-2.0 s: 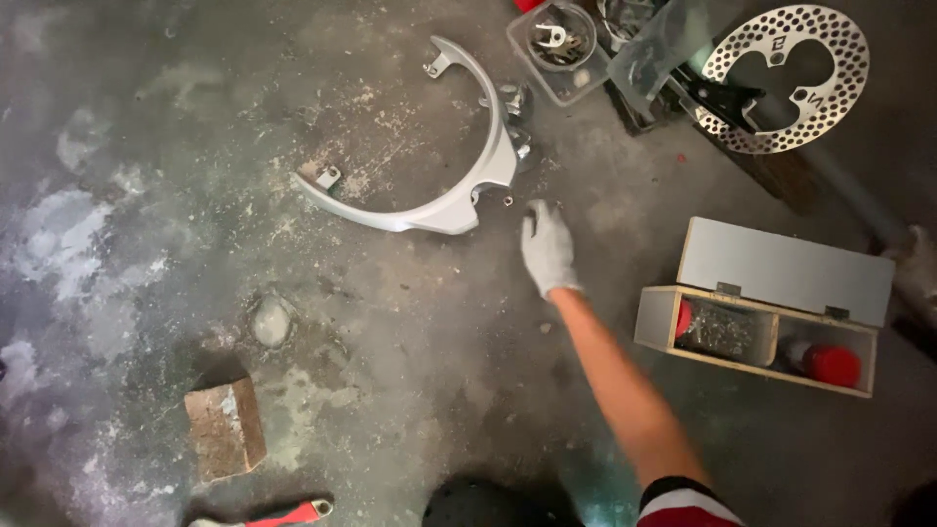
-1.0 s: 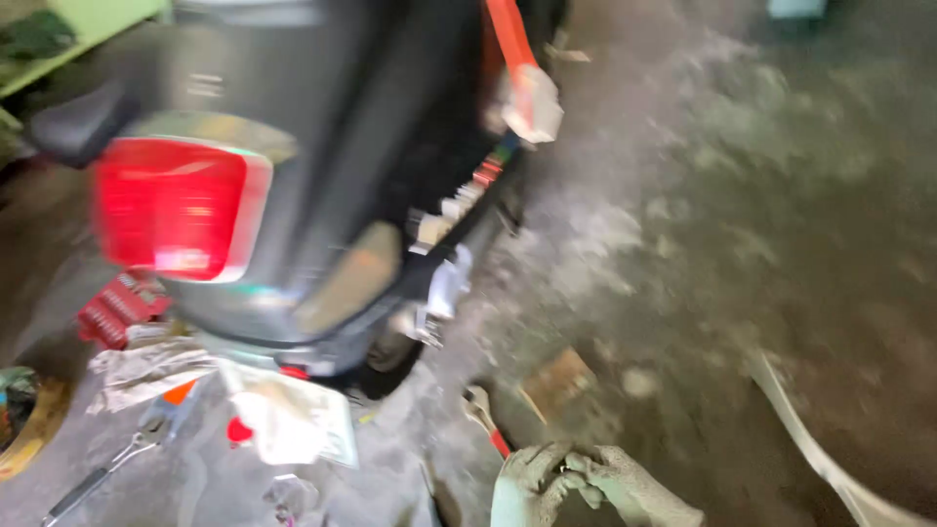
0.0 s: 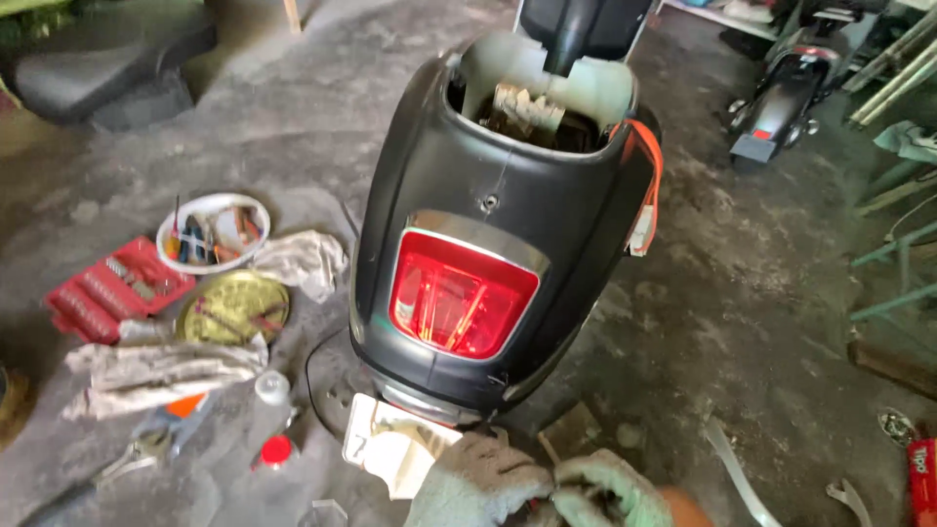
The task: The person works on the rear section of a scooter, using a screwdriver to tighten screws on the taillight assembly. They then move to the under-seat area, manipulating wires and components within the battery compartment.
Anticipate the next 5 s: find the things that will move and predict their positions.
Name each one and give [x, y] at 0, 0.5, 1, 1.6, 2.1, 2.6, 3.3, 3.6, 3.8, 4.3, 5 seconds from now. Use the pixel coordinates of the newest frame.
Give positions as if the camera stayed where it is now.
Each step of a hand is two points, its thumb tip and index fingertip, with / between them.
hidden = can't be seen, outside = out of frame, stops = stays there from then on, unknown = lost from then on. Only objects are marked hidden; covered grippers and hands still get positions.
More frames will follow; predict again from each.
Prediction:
silver bolt: hidden hidden [581, 433] [589, 414] [562, 283] [543, 190] hidden hidden hidden [529, 189] hidden
small metal spacer ring: hidden hidden [604, 442] [646, 465] hidden hidden hidden hidden hidden hidden hidden
left hand: [530, 502]/[547, 478] [609, 462]/[623, 425] [605, 462]/[589, 410] [591, 450]/[593, 419] [535, 204]/[533, 183] [528, 206]/[535, 195] [537, 177]/[524, 175] [549, 171]/[529, 187] [546, 169]/[530, 185] [539, 166]/[534, 177] [543, 163]/[517, 164]
right hand: [561, 496]/[559, 476] [607, 431]/[581, 421] [601, 457]/[598, 415] [624, 493]/[639, 439] [699, 297]/[688, 278] [558, 183]/[552, 172] [542, 194]/[539, 178] [542, 187]/[539, 165] [543, 194]/[540, 168] [541, 208]/[542, 171] [528, 187]/[532, 161]

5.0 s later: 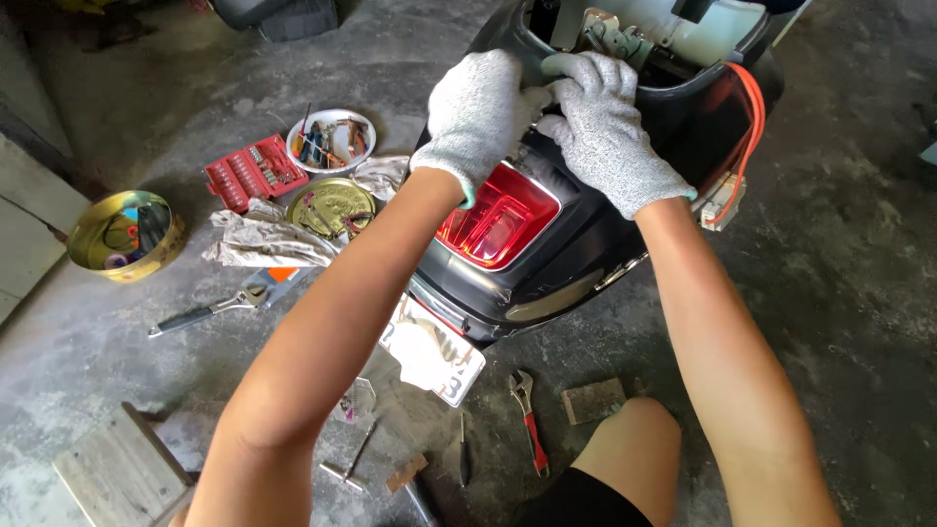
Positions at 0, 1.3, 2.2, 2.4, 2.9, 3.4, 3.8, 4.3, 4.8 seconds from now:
left hand: [547, 93]/[522, 93] [541, 120]/[526, 109] [551, 116]/[536, 102] [545, 119]/[543, 105] [536, 125]/[537, 112] [542, 119]/[541, 109] [534, 129]/[536, 107] [540, 122]/[532, 112] [545, 122]/[532, 112]
right hand: [542, 124]/[551, 95] [540, 148]/[549, 108] [544, 133]/[558, 102] [543, 134]/[558, 106] [543, 136]/[560, 105] [594, 100]/[581, 73] [591, 99]/[579, 77] [590, 104]/[577, 82] [586, 104]/[576, 89]

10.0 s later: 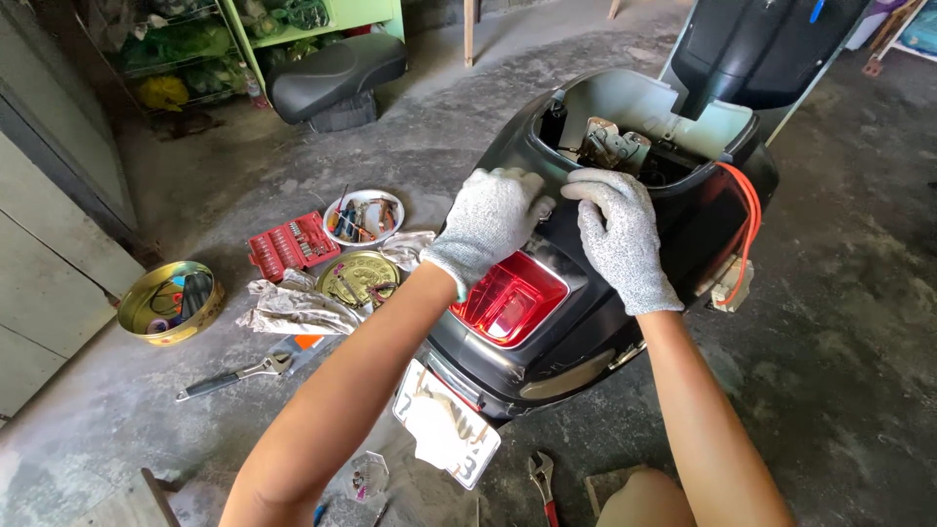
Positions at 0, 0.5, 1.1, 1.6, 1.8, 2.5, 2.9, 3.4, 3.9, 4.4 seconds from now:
left hand: [547, 207]/[535, 197] [539, 218]/[530, 199] [551, 216]/[534, 201] [555, 212]/[537, 203] [535, 221]/[554, 202] [547, 218]/[540, 205] [547, 202]/[531, 192] [546, 215]/[532, 208] [544, 219]/[525, 208] [546, 201]/[530, 198]
right hand: [582, 200]/[572, 191] [580, 201]/[569, 191] [583, 201]/[571, 190] [585, 201]/[574, 191] [584, 202]/[574, 191] [581, 204]/[571, 193] [546, 235]/[557, 202] [544, 230]/[557, 206] [575, 216]/[561, 191] [546, 231]/[557, 199]

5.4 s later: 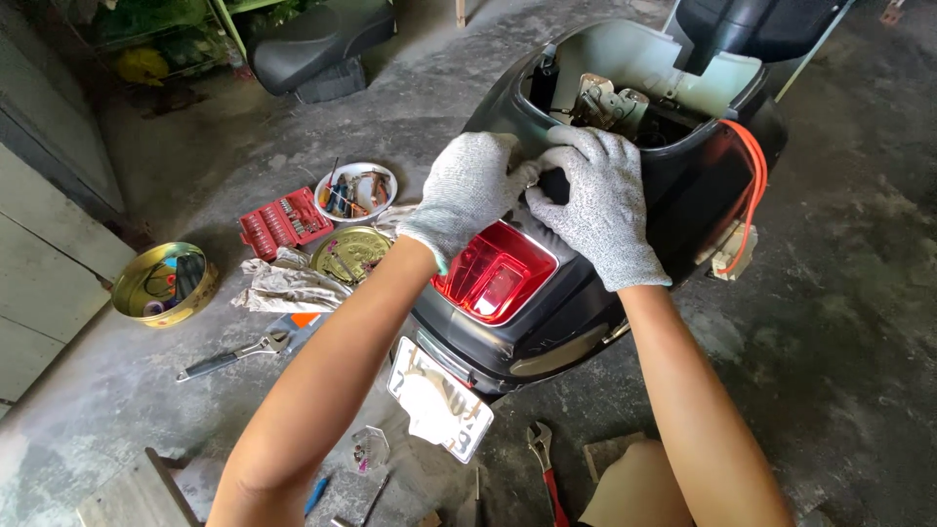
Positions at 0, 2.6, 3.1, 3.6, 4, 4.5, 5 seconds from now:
silver bolt: hidden [491, 209] [491, 209] [512, 224] [525, 214] stops
T-handle socket wrench: [375, 502] [369, 517] [353, 502] [330, 479] [301, 453] [328, 459] outside
left hand: [536, 172]/[518, 169] [351, 523]/outside unknown
right hand: [533, 193]/[547, 166] [500, 230]/[491, 194] [529, 221]/[527, 200] [536, 232]/[537, 223] [558, 232]/[554, 223] [550, 229]/[548, 221] [582, 231]/[587, 224]

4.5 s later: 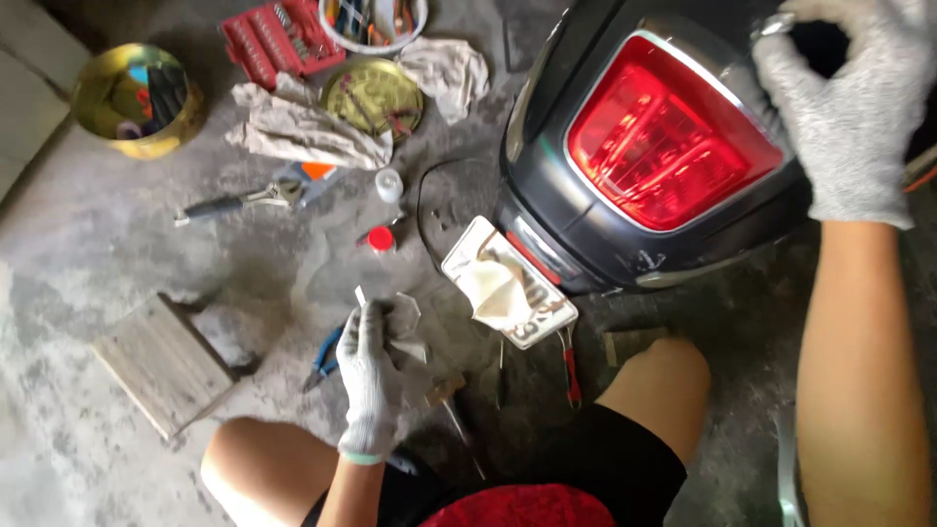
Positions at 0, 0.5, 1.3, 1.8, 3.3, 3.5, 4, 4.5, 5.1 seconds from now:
T-handle socket wrench: [384, 334] [392, 382] hidden hidden [530, 408] [530, 408] [530, 408] [530, 408] hidden
red-handled ratchet wrench: [381, 230] [381, 230] [381, 230] [361, 175] outside outside outside outside outside
left hand: [370, 311]/[389, 319] [364, 379]/[360, 385] [404, 199]/[396, 200] [354, 195]/[358, 190] [766, 38]/outside [757, 29]/outside [779, 25]/outside [735, 18]/outside [846, 17]/[836, 7]
right hand: [789, 71]/[798, 55] [789, 81]/[788, 71] [760, 60]/[779, 8] [763, 50]/[792, 6] [810, 53]/[872, 13] [809, 51]/[867, 13] [811, 53]/[865, 19] [860, 58]/outside [825, 70]/[845, 22]

